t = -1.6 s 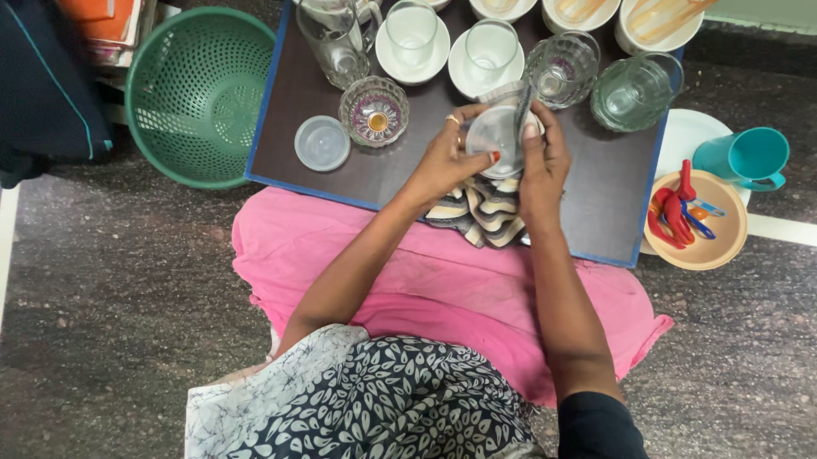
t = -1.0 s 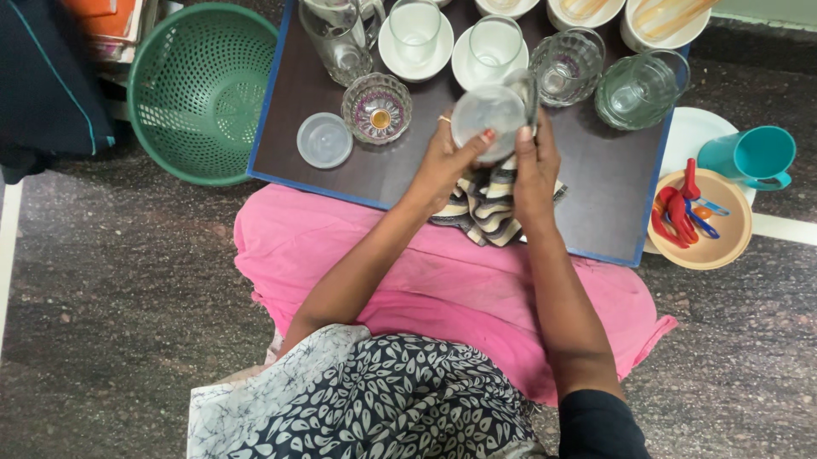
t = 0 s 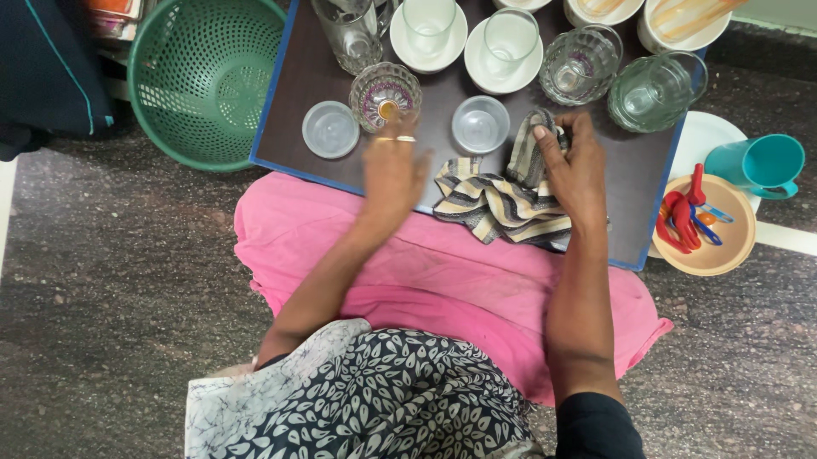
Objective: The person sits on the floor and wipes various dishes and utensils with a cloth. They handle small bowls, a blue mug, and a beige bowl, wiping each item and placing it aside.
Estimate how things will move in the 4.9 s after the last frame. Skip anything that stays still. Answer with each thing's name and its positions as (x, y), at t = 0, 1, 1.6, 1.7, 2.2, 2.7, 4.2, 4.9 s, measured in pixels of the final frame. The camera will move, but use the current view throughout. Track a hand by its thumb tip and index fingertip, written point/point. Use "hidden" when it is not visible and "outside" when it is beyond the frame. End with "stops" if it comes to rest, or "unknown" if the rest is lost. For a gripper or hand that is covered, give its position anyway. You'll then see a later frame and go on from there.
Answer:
striped cloth: (511, 198) (509, 193) (521, 209) (515, 212) (533, 199) (500, 219) (555, 184) (508, 208)
small clear plastic container: (331, 129) (331, 136) (540, 143) (519, 147) (509, 154) (506, 153) (500, 149) (501, 144)
left hand: (430, 153)/(411, 109) (367, 165)/(315, 107) (519, 160)/(513, 110) (499, 145)/(516, 128) (471, 135)/(510, 118) (463, 146)/(505, 118) (510, 189)/(494, 120) (497, 168)/(492, 106)
right hand: (540, 130)/(555, 131) (540, 136)/(547, 131) (565, 132)/(586, 103) (554, 130)/(566, 107) (589, 136)/(612, 126) (511, 179)/(521, 162) (598, 163)/(615, 146) (531, 181)/(527, 152)

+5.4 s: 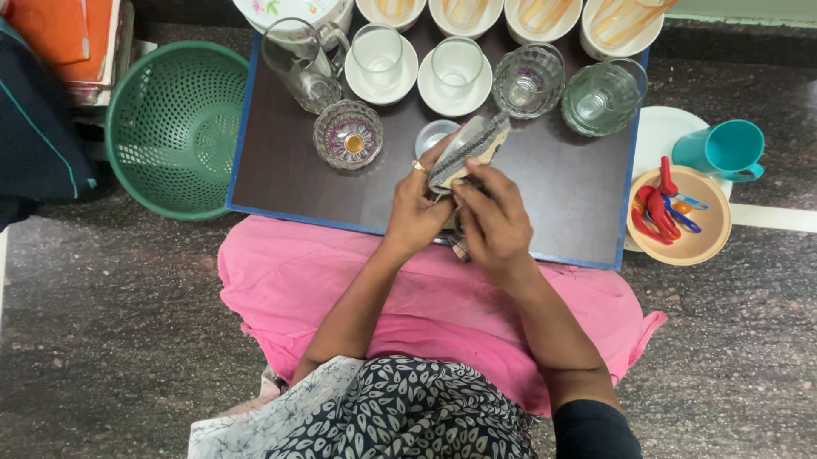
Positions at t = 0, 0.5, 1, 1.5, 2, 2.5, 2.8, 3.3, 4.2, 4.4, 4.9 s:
striped cloth: (462, 185) (461, 201) (460, 205) (472, 215) (483, 203) (453, 206) (428, 187) (435, 214) (467, 200) (447, 207) (467, 206)
small clear plastic container: (462, 150) (468, 166) (446, 156) (449, 157) (448, 156) (440, 145) (422, 158) (427, 170) (432, 146) (435, 146) (452, 144)
left hand: (450, 198)/(455, 136) (461, 196)/(467, 144) (455, 179)/(443, 141) (446, 180)/(427, 147) (446, 181)/(430, 142) (417, 159)/(421, 110) (398, 153)/(421, 107) (404, 155)/(434, 117) (443, 180)/(420, 115) (453, 185)/(420, 113) (439, 169)/(421, 120)
right hand: (459, 197)/(460, 182) (474, 183)/(477, 171) (463, 180)/(477, 138) (498, 179)/(494, 151) (512, 139)/(513, 129) (465, 183)/(478, 149) (417, 211)/(424, 155) (448, 188)/(431, 162) (499, 163)/(494, 141) (462, 178)/(455, 156) (487, 156)/(497, 126)

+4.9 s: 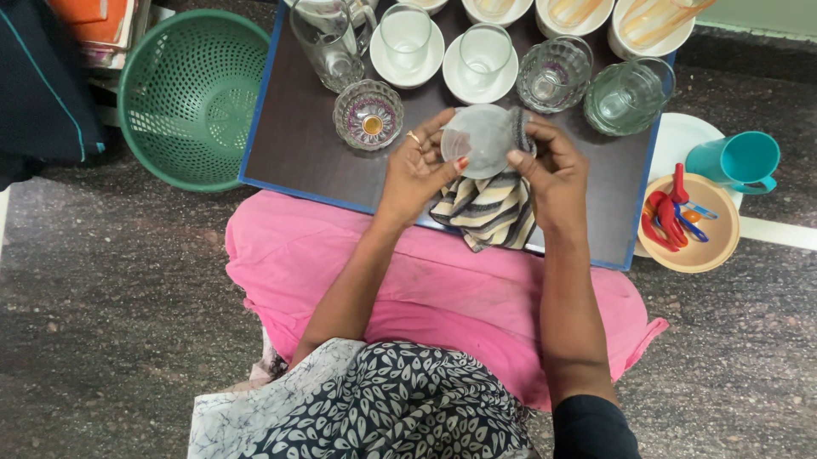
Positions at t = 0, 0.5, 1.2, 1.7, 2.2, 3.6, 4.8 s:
striped cloth: (489, 204) (464, 198) (496, 200) (489, 207) (486, 209) (494, 201) (501, 198)
small clear plastic container: (456, 123) (456, 123) (456, 123) (456, 123) (456, 123) (480, 139) (451, 126)
small clear plastic container: (479, 140) (474, 134) (485, 144) (476, 138) (480, 145) (425, 131) (436, 133)
left hand: (464, 166)/(448, 114) (458, 168)/(457, 134) (459, 171)/(464, 142) (469, 179)/(473, 151) (457, 153)/(451, 120) (402, 132)/(409, 121) (426, 145)/(415, 121)
right hand: (513, 155)/(526, 126) (478, 178)/(467, 161) (519, 149)/(539, 125) (512, 153)/(513, 118) (500, 153)/(520, 139) (510, 140)/(496, 126) (558, 165)/(571, 153)

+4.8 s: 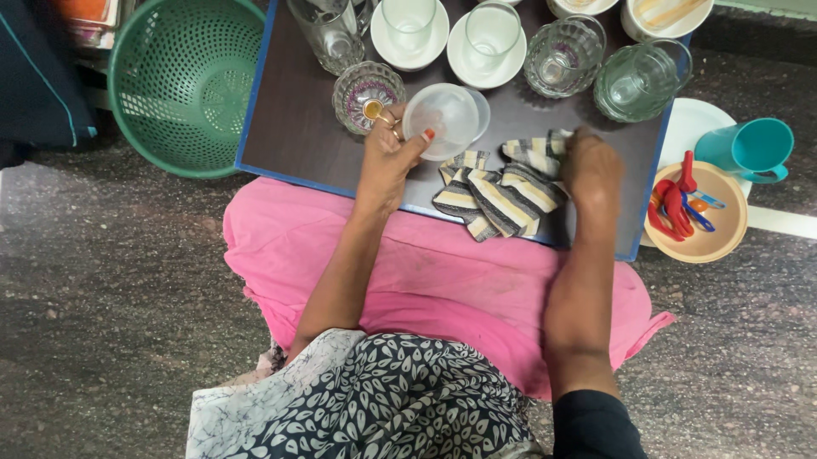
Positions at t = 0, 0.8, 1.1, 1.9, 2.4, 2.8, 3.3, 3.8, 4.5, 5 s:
striped cloth: (504, 189) (481, 200) (491, 192) (499, 200) (493, 198) (475, 201) (485, 198) (492, 191) stops
small clear plastic container: (440, 121) (487, 137) (486, 141) (490, 148) (476, 148) (471, 142) (471, 139) (442, 119) (461, 117) (472, 120)
left hand: (430, 133)/(418, 108) (473, 178)/(472, 127) (481, 180)/(475, 129) (466, 181)/(483, 133) (468, 175)/(476, 129) (462, 156)/(461, 129) (451, 145)/(457, 120) (426, 127)/(428, 118) (453, 127)/(437, 102) (465, 146)/(442, 106)
right hand: (563, 156)/(577, 143) (492, 164)/(499, 150) (508, 155)/(524, 139) (525, 157)/(530, 132) (502, 146)/(511, 123) (492, 149)/(500, 112) (487, 151)/(492, 122) (524, 127)/(546, 107) (485, 150)/(504, 93) (492, 164)/(506, 96)

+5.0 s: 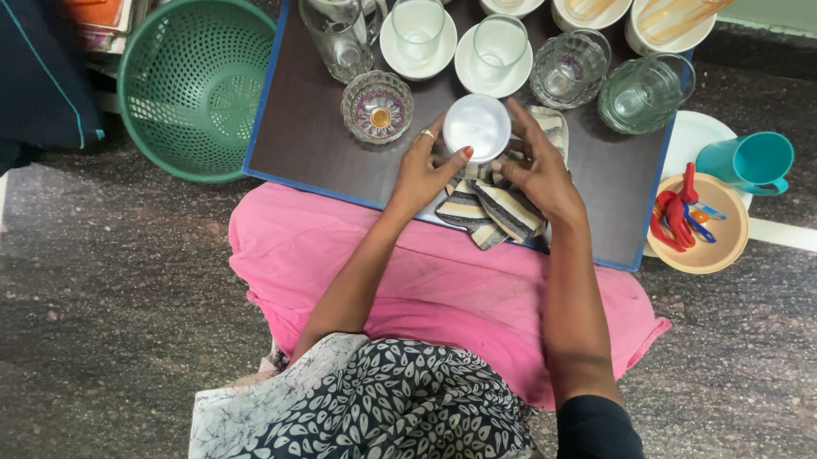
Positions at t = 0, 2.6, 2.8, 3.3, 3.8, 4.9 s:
small clear plastic container: hidden hidden hidden hidden outside (438, 109)
small clear plastic container: hidden hidden hidden hidden outside (488, 126)
right hand: (496, 170)/(511, 104) (508, 147)/(513, 111) (509, 147)/(514, 112) (511, 146)/(516, 112) (546, 116)/(563, 79) (508, 127)/(522, 110)

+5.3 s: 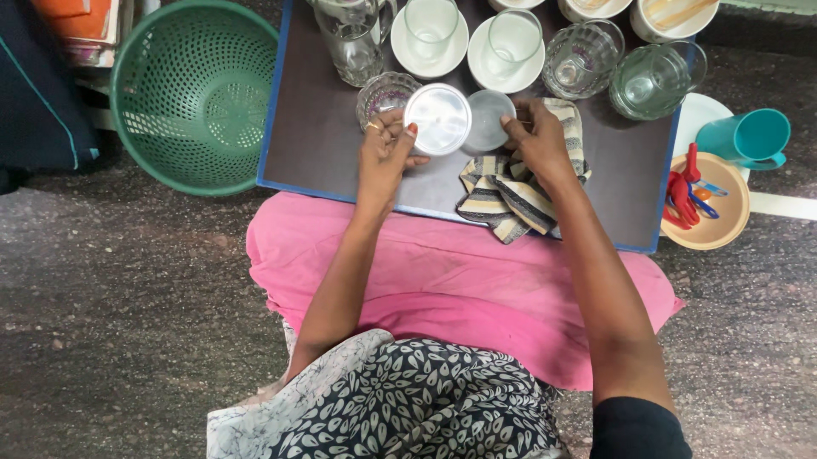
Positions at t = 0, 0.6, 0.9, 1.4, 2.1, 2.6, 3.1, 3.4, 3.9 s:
striped cloth: (513, 195) (511, 193) (511, 192) (477, 185) (465, 178) (459, 183) (465, 188) (481, 181) (469, 172)
small clear plastic container: (437, 119) (466, 86) (483, 91) (485, 105) (467, 112) (460, 116) (457, 123) (460, 122) (463, 137)
small clear plastic container: (488, 120) (472, 137) stops
left hand: (411, 126)/(405, 110) (451, 115)/(447, 78) (473, 127)/(470, 82) (476, 145)/(472, 102) (450, 149)/(453, 98) (441, 153)/(452, 83) (446, 155)/(451, 84) (454, 164)/(451, 82) (464, 180)/(468, 117)
right hand: (506, 118)/(510, 110) (556, 158)/(558, 140) (547, 146)/(550, 121) (489, 128)/(489, 110) (482, 131)/(470, 102) (479, 158)/(461, 122) (484, 143)/(465, 111) (502, 144)/(491, 116) (492, 153)/(478, 125)

